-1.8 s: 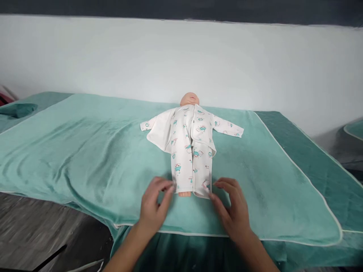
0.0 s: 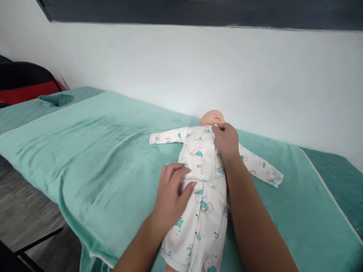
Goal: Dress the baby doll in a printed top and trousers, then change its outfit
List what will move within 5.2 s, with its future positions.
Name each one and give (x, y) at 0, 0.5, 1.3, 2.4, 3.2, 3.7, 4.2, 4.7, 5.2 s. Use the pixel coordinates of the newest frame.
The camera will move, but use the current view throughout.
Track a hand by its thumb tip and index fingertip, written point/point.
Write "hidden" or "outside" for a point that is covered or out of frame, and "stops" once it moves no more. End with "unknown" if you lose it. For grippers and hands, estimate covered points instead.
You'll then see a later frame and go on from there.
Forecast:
left hand: (192, 180)/(192, 171) (186, 187)/(191, 189) (213, 128)/(214, 131) (214, 126)/(212, 124) (213, 131)/(215, 124) (211, 131)/(215, 134) (213, 139)/(211, 143) (215, 138)/(212, 140) (212, 140)/(210, 140)
right hand: (214, 127)/(215, 131) (217, 128)/(220, 132) (215, 132)/(220, 136) (214, 128)/(215, 129) (210, 134)/(213, 126) (207, 141)/(216, 141) (215, 144)/(216, 148) (216, 140)/(216, 141) (213, 143)/(215, 141)

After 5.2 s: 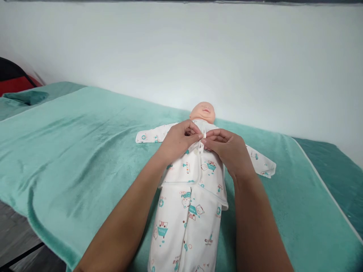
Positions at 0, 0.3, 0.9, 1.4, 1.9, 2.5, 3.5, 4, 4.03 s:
left hand: (201, 135)/(200, 136) (199, 137)/(200, 137) (202, 135)/(200, 136) (197, 139)/(196, 137) (199, 139)/(196, 144) (200, 151)/(196, 153) (201, 148)/(195, 149) (201, 156)/(197, 151) (201, 155)/(197, 150)
right hand: (202, 138)/(205, 136) (200, 140)/(204, 139) (203, 141)/(200, 140) (209, 146)/(202, 137) (201, 158)/(216, 166) (203, 156)/(204, 158) (200, 153)/(206, 161) (199, 149)/(205, 157) (199, 149)/(205, 157)

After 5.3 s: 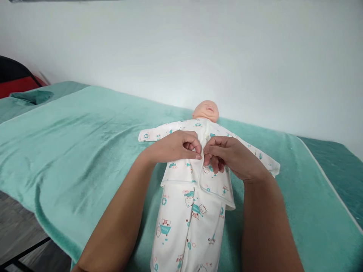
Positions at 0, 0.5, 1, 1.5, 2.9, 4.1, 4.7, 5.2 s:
left hand: (202, 157)/(198, 156) (201, 154)/(197, 157) (202, 153)/(196, 158) (201, 155)/(196, 158) (201, 152)/(197, 152) (201, 132)/(212, 120) (200, 130)/(210, 121) (199, 130)/(211, 129)
right hand: (204, 150)/(209, 156) (203, 147)/(207, 155) (202, 145)/(205, 155) (202, 146)/(206, 153) (203, 144)/(206, 148) (213, 130)/(209, 126) (211, 130)/(202, 129) (209, 129)/(203, 123)

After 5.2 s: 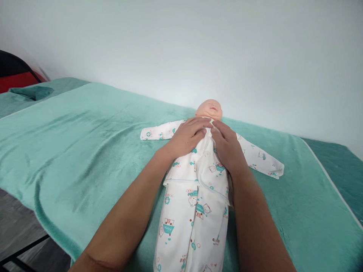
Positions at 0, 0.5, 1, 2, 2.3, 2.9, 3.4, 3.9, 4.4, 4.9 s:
left hand: (204, 129)/(215, 128) (196, 126)/(204, 126) (173, 122)/(172, 126) (143, 127)/(145, 124) (140, 125)/(141, 121) (145, 130)/(143, 124) (143, 128)/(140, 121) (142, 125)/(134, 122) (141, 127)/(134, 123) (143, 132)/(140, 123)
right hand: (214, 129)/(207, 122) (206, 131)/(204, 120) (188, 143)/(185, 132) (190, 138)/(185, 128) (191, 137)/(189, 126) (272, 164)/(274, 161) (272, 156)/(277, 151) (284, 158)/(298, 142) (274, 162)/(289, 145) (277, 164)/(280, 152)

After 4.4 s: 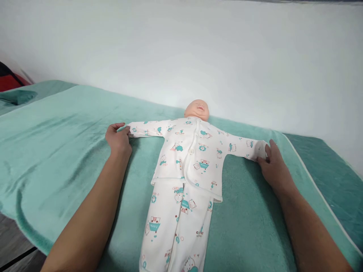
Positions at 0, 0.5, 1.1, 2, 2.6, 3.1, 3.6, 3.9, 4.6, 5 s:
left hand: (129, 128)/(122, 125) (132, 133)/(128, 125) (129, 134)/(127, 125) (160, 134)/(154, 122) (160, 136)/(151, 124) (150, 140)/(136, 129) (137, 144)/(127, 136) (130, 159)/(124, 147) (113, 207)/(116, 182) (114, 233)/(120, 203)
right hand: (257, 156)/(270, 140) (260, 159)/(262, 147) (234, 150)/(240, 136) (231, 150)/(241, 139) (233, 150)/(242, 141) (235, 151)/(241, 142) (238, 154)/(248, 144) (247, 167)/(263, 158) (280, 248)/(285, 225) outside/(266, 242)

